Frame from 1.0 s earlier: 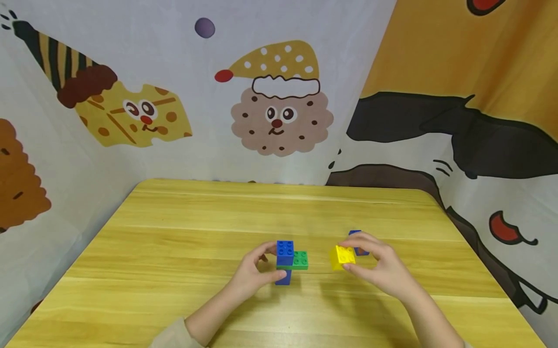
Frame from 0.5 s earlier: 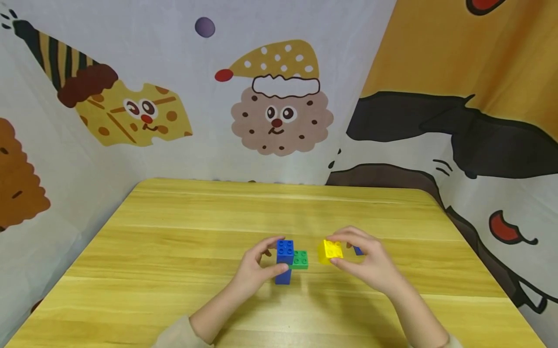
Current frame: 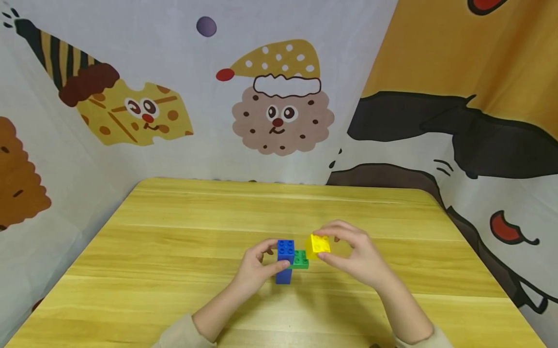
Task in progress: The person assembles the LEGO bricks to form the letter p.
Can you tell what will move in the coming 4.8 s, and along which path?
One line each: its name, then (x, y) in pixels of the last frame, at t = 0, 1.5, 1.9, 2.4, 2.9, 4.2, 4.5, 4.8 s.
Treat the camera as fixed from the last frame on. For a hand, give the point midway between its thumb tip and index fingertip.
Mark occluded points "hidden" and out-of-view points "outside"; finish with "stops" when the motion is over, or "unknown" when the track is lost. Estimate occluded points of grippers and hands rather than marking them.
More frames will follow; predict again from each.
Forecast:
right hand: (317, 247) (309, 251) (307, 251) (307, 251) (332, 232) (361, 227) (361, 232) (361, 234)

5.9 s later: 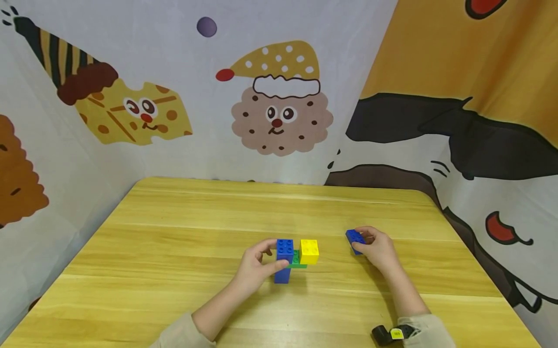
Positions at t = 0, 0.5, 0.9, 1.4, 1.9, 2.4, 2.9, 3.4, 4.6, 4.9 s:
flat blue LEGO brick: (356, 241) (357, 239) (356, 236) (354, 230) (347, 227) (340, 227) (332, 231) (319, 232) (298, 241) (296, 242)
right hand: (357, 238) (357, 238) (356, 235) (352, 230) (346, 226) (341, 228) (332, 232) (318, 235) (294, 243) (292, 245)

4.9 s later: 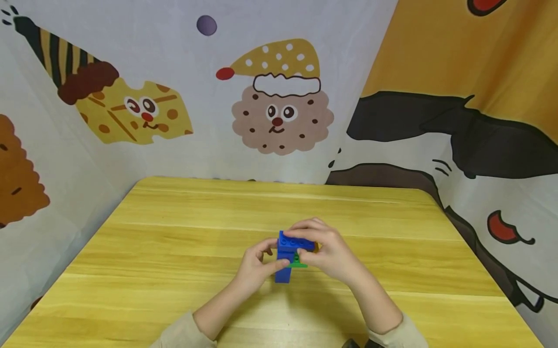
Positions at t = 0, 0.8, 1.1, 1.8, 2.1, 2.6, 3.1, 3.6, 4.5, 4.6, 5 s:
right hand: (293, 244) (293, 245) (291, 246) (292, 247) (292, 248) (293, 249) (298, 246) (311, 250) (313, 250) (314, 249) (317, 245)

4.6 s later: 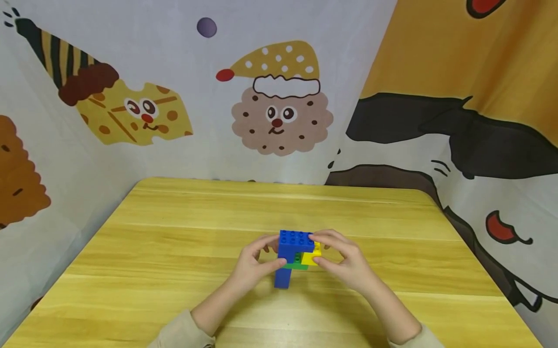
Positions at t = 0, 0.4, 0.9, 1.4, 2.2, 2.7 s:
right hand: (314, 250) (316, 245) (315, 242) (312, 238) (308, 242) (309, 245)

